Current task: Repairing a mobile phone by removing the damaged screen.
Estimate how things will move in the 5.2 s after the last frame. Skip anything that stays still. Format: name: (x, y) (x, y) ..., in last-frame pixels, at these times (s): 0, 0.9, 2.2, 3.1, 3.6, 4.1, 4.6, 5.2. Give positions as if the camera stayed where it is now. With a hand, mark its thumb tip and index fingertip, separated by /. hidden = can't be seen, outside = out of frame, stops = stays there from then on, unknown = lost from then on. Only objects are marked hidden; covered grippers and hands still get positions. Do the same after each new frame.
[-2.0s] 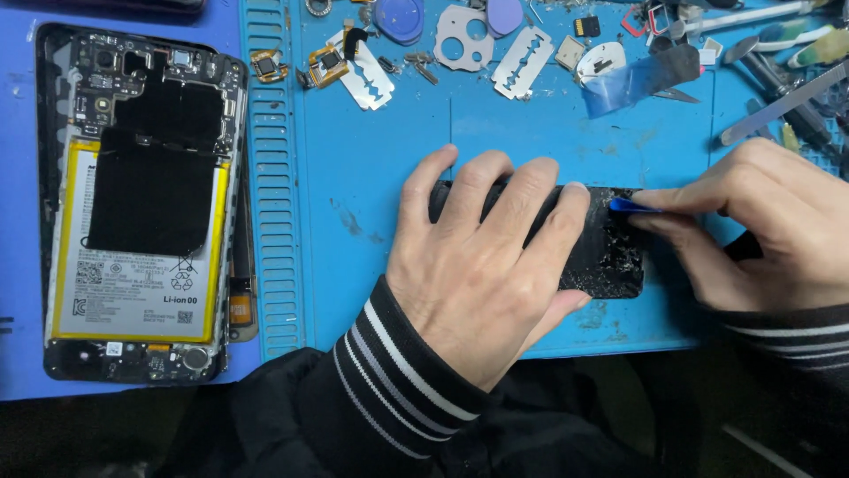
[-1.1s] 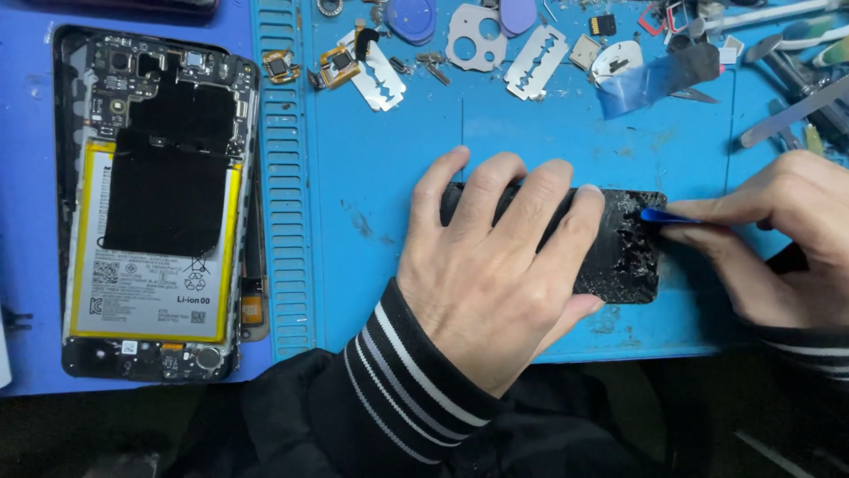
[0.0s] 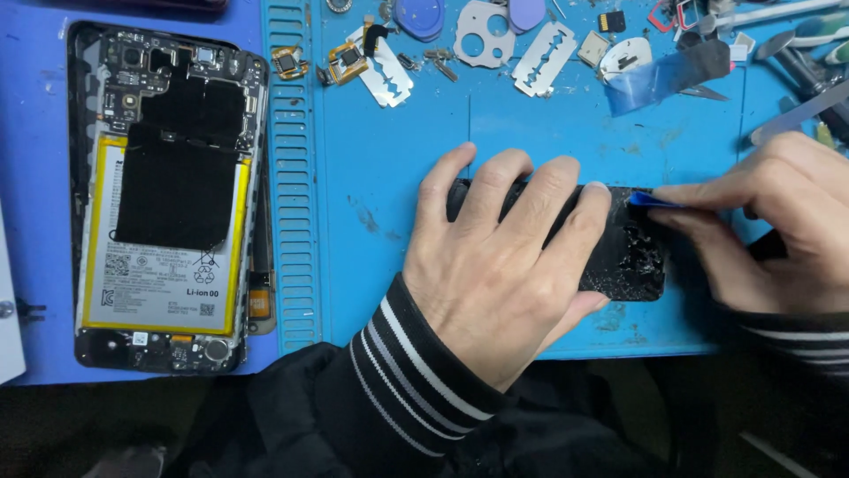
right hand: (663, 218)/(677, 201) (683, 230)/(692, 211) (684, 224)/(692, 209) (655, 217)/(667, 207) (653, 225)/(666, 212) stops

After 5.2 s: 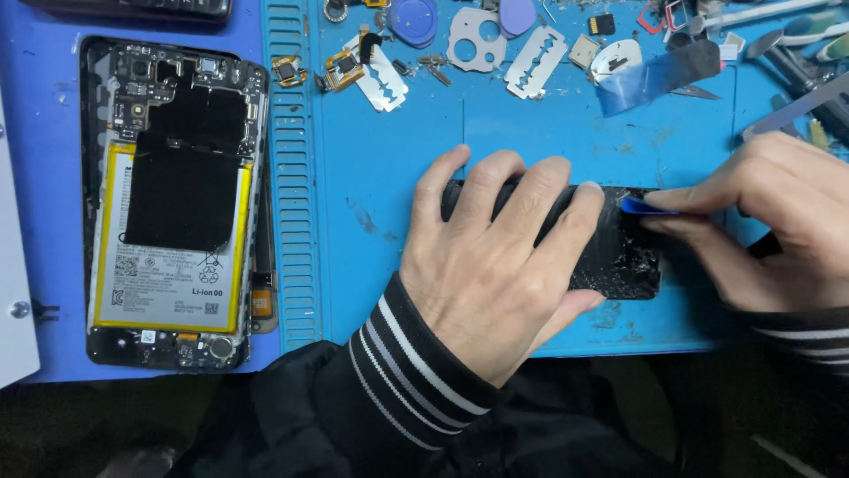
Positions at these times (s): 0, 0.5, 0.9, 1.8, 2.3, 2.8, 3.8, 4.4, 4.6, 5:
blue plastic scraper pick: (642, 207) (648, 201) (649, 200) (654, 207) (657, 206) (655, 203) (652, 206) (725, 187) (705, 216) (678, 210)
right hand: (659, 223)/(672, 210) (669, 218)/(680, 202) (678, 215)/(686, 201) (673, 225)/(680, 206) (682, 221)/(684, 203) (675, 220)/(679, 204) (670, 221)/(678, 208) (735, 220)/(706, 213) (719, 223)/(704, 177) (688, 231)/(680, 191)

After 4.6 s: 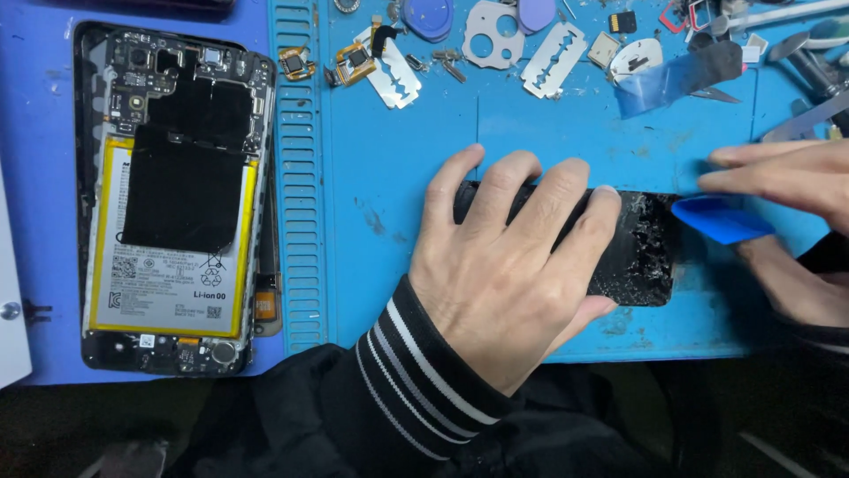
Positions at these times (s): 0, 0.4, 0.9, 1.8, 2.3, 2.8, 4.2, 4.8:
blue plastic scraper pick: (720, 219) (693, 213) (675, 217) (670, 226) (671, 221) (660, 217) (655, 217) (659, 211)
right hand: (735, 226)/(722, 179) (702, 234)/(697, 193) (721, 221)/(692, 210) (703, 233)/(684, 218) (701, 226)/(679, 210) (695, 232)/(667, 211) (667, 238)/(665, 216) (676, 233)/(675, 209)

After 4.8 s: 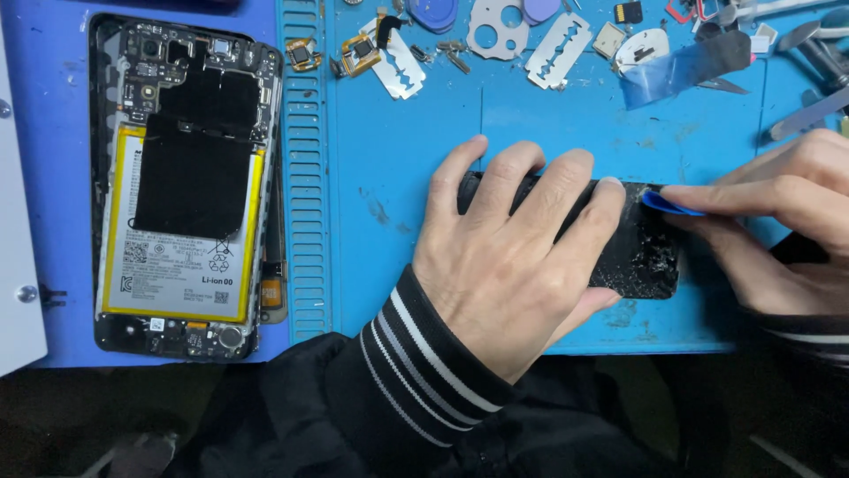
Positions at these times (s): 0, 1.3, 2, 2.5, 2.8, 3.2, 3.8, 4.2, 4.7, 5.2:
blue plastic scraper pick: (667, 204) (672, 215) (667, 215) (695, 227) (692, 226) (671, 223) (681, 222) (667, 221) stops
right hand: (684, 226)/(683, 202) (681, 241)/(679, 211) (682, 234)/(677, 208) (722, 238)/(707, 221) (714, 245)/(702, 219) (680, 233)/(683, 226) (696, 235)/(693, 220) (683, 236)/(677, 222) (674, 229)/(681, 220) (675, 227)/(681, 217)

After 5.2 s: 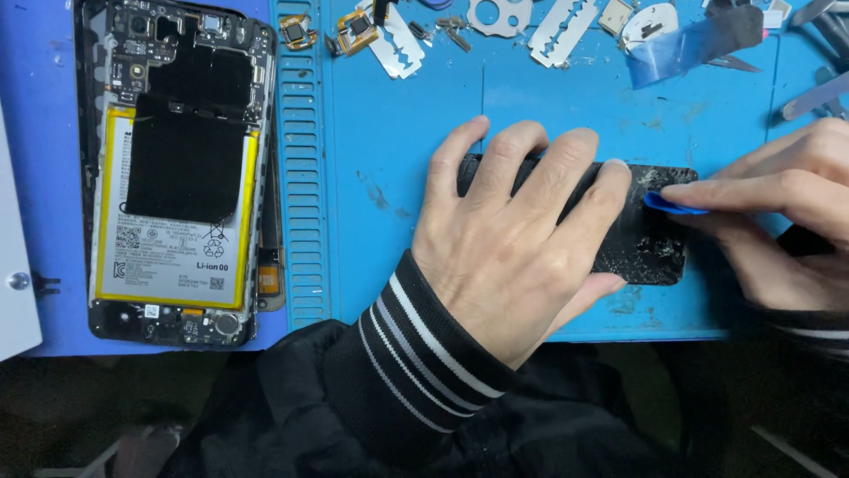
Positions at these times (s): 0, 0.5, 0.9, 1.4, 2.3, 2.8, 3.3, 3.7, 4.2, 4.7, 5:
blue plastic scraper pick: (670, 204) (671, 198) (689, 204) (692, 203) (671, 205) (678, 207) (677, 201) (695, 205) (693, 198) (696, 198) (686, 200)
right hand: (678, 215)/(684, 204) (679, 209)/(689, 200) (701, 219)/(701, 189) (718, 219)/(685, 194) (678, 217)/(686, 206) (689, 220)/(692, 201) (675, 214)/(692, 202) (720, 221)/(692, 193) (718, 218)/(688, 190) (712, 208)/(706, 187) (694, 213)/(700, 201)

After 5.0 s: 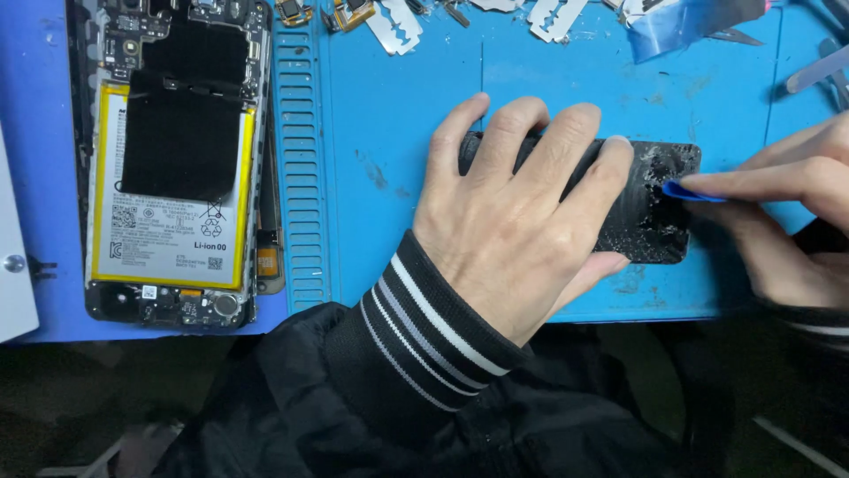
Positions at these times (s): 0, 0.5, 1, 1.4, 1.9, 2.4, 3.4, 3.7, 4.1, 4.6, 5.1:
right hand: (696, 205)/(702, 192) (691, 204)/(699, 192) (684, 197)/(696, 187) (706, 199)/(705, 175) (683, 198)/(702, 182) (680, 196)/(696, 189) (675, 206)/(688, 191) (684, 200)/(695, 182) (688, 202)/(696, 184) (713, 203)/(683, 178) (696, 194)/(694, 169)

